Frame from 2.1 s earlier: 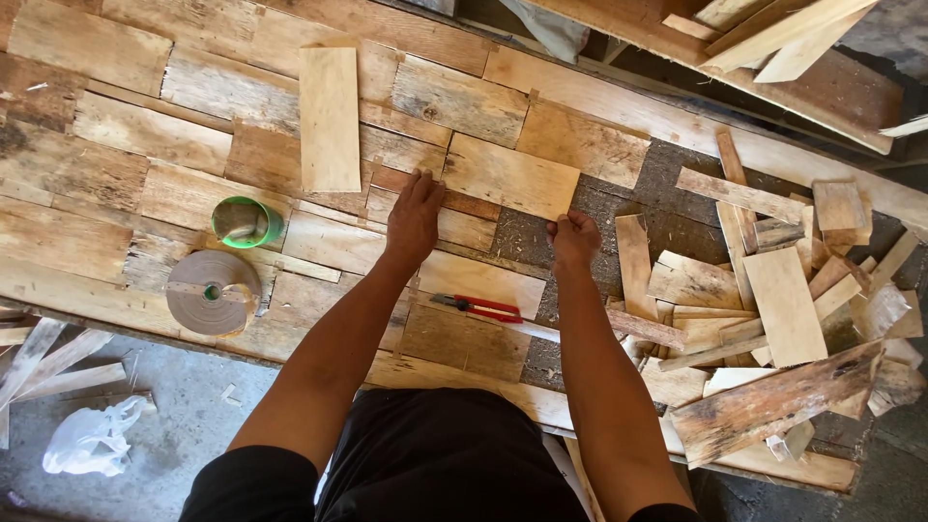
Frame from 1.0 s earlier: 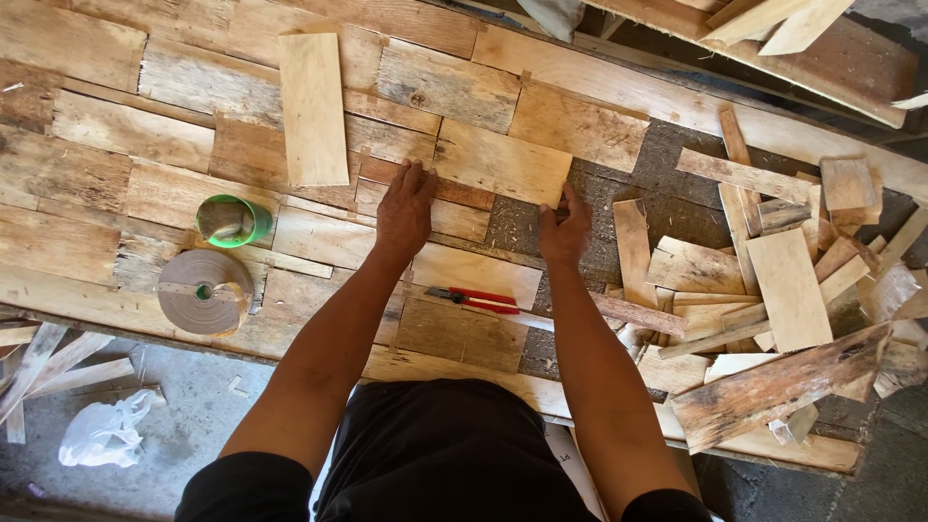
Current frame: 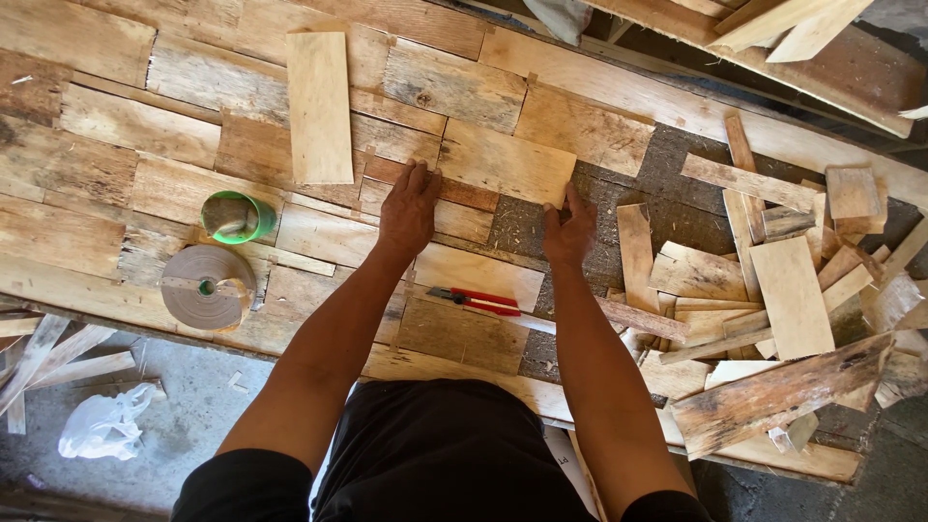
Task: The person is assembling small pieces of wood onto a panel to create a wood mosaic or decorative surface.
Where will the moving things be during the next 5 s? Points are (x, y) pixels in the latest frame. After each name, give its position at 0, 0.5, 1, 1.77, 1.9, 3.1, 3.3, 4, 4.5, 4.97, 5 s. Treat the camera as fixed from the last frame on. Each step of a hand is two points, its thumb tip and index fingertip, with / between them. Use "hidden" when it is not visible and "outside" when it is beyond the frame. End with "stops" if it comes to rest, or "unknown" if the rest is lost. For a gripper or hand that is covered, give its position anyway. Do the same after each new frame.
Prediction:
left hand: (427, 199)/(438, 170) (426, 203)/(437, 170) (429, 202)/(436, 176) (427, 200)/(436, 171) (430, 200)/(437, 172) (435, 199)/(438, 170) (434, 198)/(439, 171) (456, 184)/(448, 173) (510, 175)/(507, 132) stops

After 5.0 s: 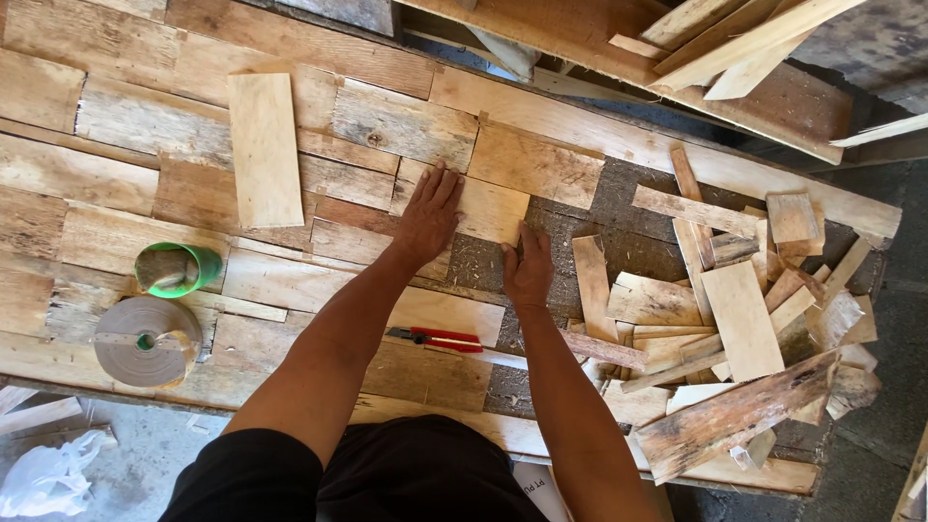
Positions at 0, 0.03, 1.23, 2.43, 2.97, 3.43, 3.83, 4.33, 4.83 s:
right hand: (507, 245)/(521, 224) (507, 245)/(521, 224) (506, 241)/(521, 218) (515, 172)/(554, 142) (512, 173)/(553, 143) (510, 173)/(552, 143) (509, 172)/(563, 142) (511, 175)/(562, 144) (519, 171)/(560, 144)

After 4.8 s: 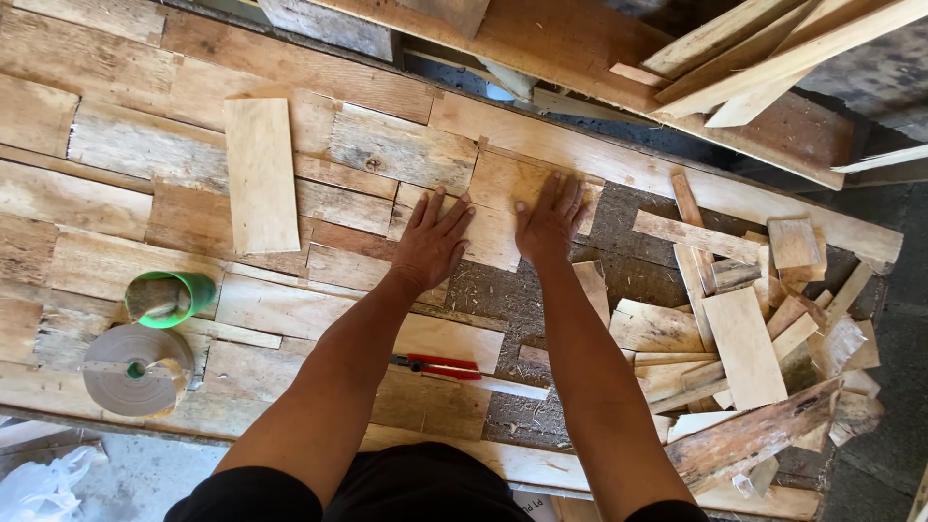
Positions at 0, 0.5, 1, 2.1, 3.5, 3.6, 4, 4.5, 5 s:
left hand: (467, 242)/(471, 207) (468, 241)/(468, 208) (467, 246)/(466, 218) (476, 242)/(486, 205) (488, 234)/(495, 216) (483, 238)/(492, 213) (481, 334)/(471, 294) (471, 395)/(467, 352) (389, 407)/(340, 384)
right hand: (518, 200)/(559, 172) (525, 199)/(559, 171) (524, 199)/(560, 171) (523, 200)/(561, 170) (529, 420)/(562, 398) (531, 432)/(562, 412) stops

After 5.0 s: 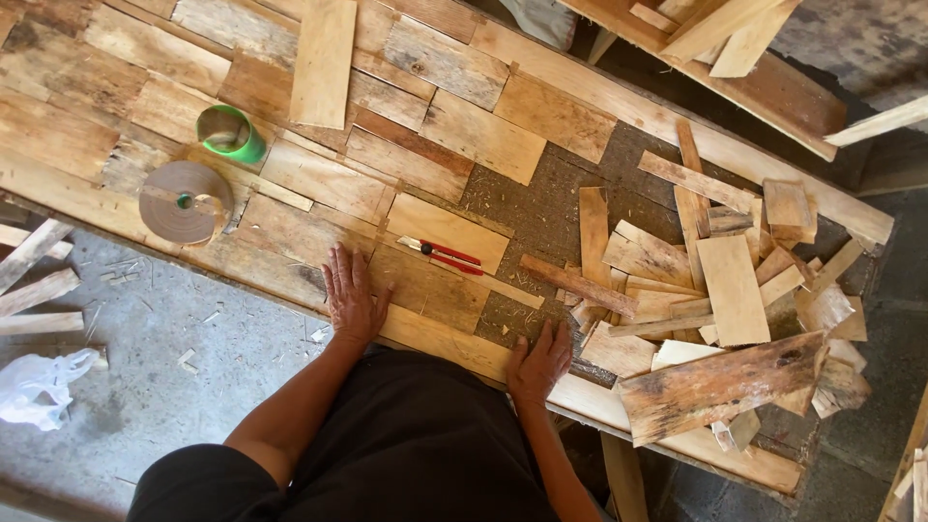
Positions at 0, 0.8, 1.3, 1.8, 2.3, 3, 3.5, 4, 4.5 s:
pale rectangular wood veneer piece with dark specks: (483, 136) (483, 136) (483, 136) (483, 136) (483, 136) (475, 143) (475, 144) (460, 209) (427, 207)
left hand: (394, 284)/(355, 250) (398, 280)/(359, 251) (390, 277)/(358, 248) (407, 212)/(396, 196) (408, 166)/(418, 141) (412, 157)/(415, 146) (420, 145)/(416, 147) (397, 186)/(401, 182) (393, 244)/(390, 232)
right hand: (522, 340)/(551, 320) (480, 288)/(482, 266) (493, 255)/(497, 236) (534, 208)/(538, 202) (541, 198)/(540, 195) (535, 190)/(536, 191) (533, 189)/(535, 194) (526, 239)/(524, 238) (489, 242)/(490, 231)

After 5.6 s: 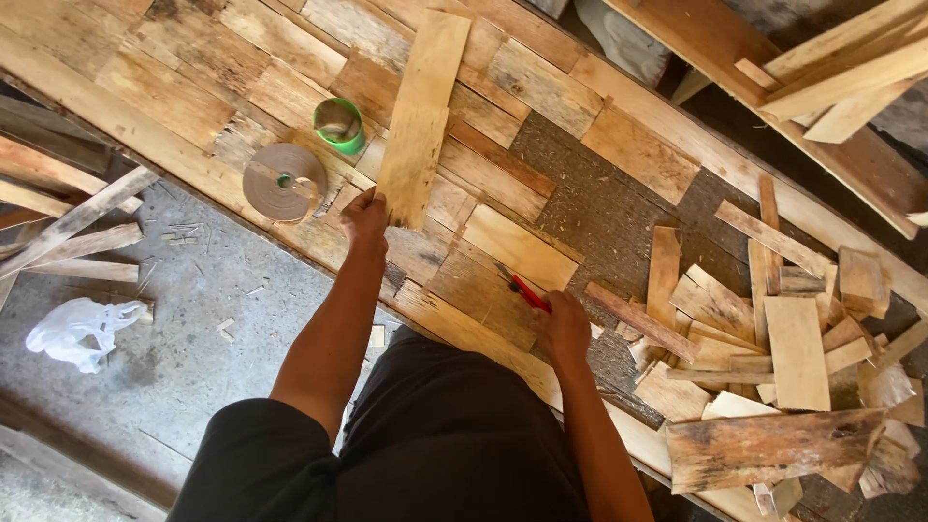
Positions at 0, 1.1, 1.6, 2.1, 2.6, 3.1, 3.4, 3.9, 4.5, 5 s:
pale rectangular wood veneer piece with dark specks: (410, 164) (412, 173) (548, 229) (563, 228) stops
red utility knife: (528, 293) (531, 307) (593, 317) (606, 294) (593, 217) (595, 209) (595, 207) (598, 205) (595, 211) (594, 216)
left hand: (383, 193)/(381, 188) (383, 203)/(379, 199) (512, 255)/(508, 248) (533, 253)/(524, 244) (548, 280)/(568, 233) stops
right hand: (534, 310)/(545, 303) (534, 323)/(545, 317) (579, 325)/(584, 321) (594, 307)/(597, 300) (583, 240)/(611, 207) (575, 235)/(609, 198) (575, 235)/(608, 199) (576, 233)/(611, 195) (580, 236)/(607, 202) (581, 239)/(606, 207)

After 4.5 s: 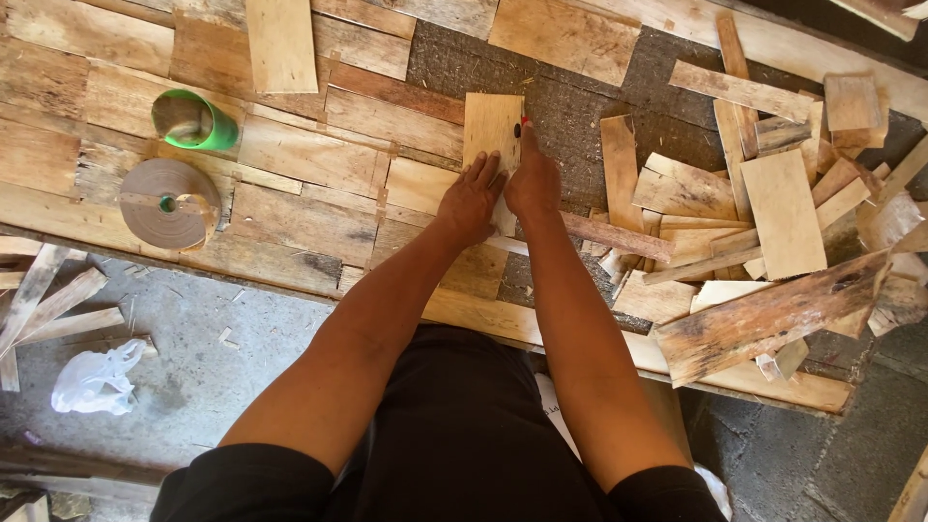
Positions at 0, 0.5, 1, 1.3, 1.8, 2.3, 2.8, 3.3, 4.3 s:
red utility knife: (522, 136) (521, 143) (520, 149) (520, 153) (520, 160) (522, 166) (521, 169) (521, 178) (519, 197)
right hand: (511, 172)/(532, 122) (512, 176)/(532, 129) (515, 184)/(530, 138) (514, 191)/(529, 144) (517, 201)/(530, 148) (520, 210)/(532, 155) (513, 214)/(531, 158) (508, 226)/(530, 168) (514, 240)/(526, 188)

